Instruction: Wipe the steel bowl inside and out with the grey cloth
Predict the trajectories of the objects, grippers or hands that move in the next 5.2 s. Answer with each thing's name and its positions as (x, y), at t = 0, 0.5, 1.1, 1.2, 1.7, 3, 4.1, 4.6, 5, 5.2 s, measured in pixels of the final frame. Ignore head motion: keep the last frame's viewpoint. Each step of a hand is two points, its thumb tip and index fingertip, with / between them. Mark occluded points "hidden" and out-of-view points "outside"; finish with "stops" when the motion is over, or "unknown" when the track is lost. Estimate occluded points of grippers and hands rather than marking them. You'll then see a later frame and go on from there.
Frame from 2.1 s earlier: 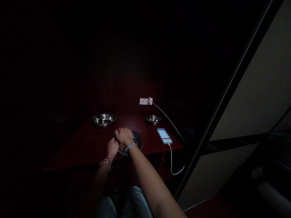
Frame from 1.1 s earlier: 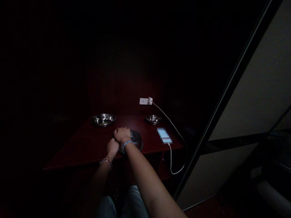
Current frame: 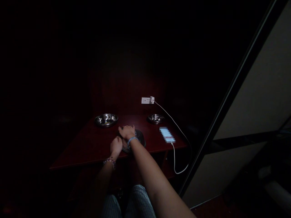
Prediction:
grey cloth: (129, 130) (129, 129) (130, 129) (130, 128) (137, 130) (125, 138) (135, 130) (137, 132) stops
right hand: (119, 127)/(121, 129) (124, 124)/(126, 128) (127, 124)/(127, 127) (127, 124)/(127, 127) (137, 123)/(132, 128) (121, 143)/(121, 134) (132, 127)/(130, 127) (133, 132)/(132, 126) (139, 141)/(136, 133) (139, 148)/(137, 137)

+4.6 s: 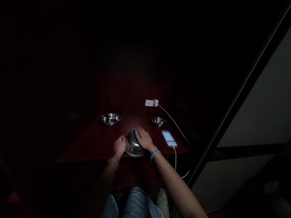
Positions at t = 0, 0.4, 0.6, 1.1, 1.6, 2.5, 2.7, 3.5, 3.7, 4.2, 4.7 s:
grey cloth: (140, 133) (139, 135) (141, 135) (138, 134) (136, 134) (137, 135) (139, 137) (139, 138) (137, 136) (131, 134) (132, 136)
right hand: (136, 133)/(136, 128) (142, 143)/(139, 134) (142, 149)/(140, 138) (135, 136)/(137, 129) (140, 130)/(137, 125) (134, 136)/(134, 128) (146, 127)/(145, 119) (141, 142)/(140, 132) (139, 147)/(137, 137) (135, 141)/(130, 134) (135, 145)/(131, 139)

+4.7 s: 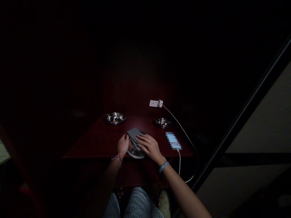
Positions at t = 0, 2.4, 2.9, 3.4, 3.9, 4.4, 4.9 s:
grey cloth: (135, 136) (137, 136) (136, 134) (136, 136) (136, 134) (140, 134) (143, 134)
right hand: (138, 145)/(135, 139) (144, 142)/(140, 136) (139, 134)/(135, 126) (135, 140)/(131, 133) (133, 140)/(128, 133) (134, 130)/(133, 126) (140, 126)/(137, 127)

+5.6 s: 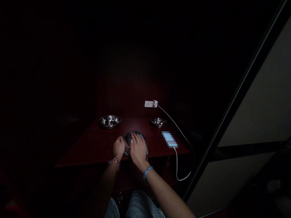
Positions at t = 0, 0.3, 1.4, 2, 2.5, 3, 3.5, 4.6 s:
grey cloth: (140, 147) (130, 138) (141, 135) (140, 146) (130, 138) (137, 134) (145, 142) (143, 137)
right hand: (132, 140)/(132, 134) (119, 136)/(120, 138) (135, 127)/(135, 130) (136, 142)/(140, 134) (118, 138)/(118, 135) (132, 130)/(132, 129) (140, 136)/(142, 131) (136, 127)/(136, 130)

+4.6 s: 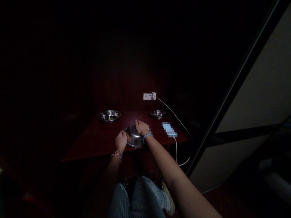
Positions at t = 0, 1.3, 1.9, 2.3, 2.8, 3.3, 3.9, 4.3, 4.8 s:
right hand: (136, 120)/(136, 123) (140, 122)/(140, 123) (133, 123)/(136, 123) (127, 124)/(132, 123) (131, 123)/(135, 123) (133, 122)/(137, 123) (138, 121)/(140, 123) stops

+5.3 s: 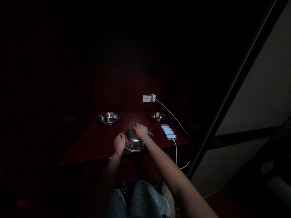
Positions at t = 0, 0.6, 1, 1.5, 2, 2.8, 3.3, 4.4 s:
grey cloth: (142, 130) (140, 129) (137, 128) (132, 131) (128, 130) (128, 134) (128, 133) (128, 131)
right hand: (134, 125)/(136, 126) (128, 126)/(130, 126) (125, 127)/(127, 129) (125, 126)/(127, 130) (127, 125)/(130, 130) (128, 134)/(123, 129) (126, 134)/(122, 130) (127, 130)/(125, 123)

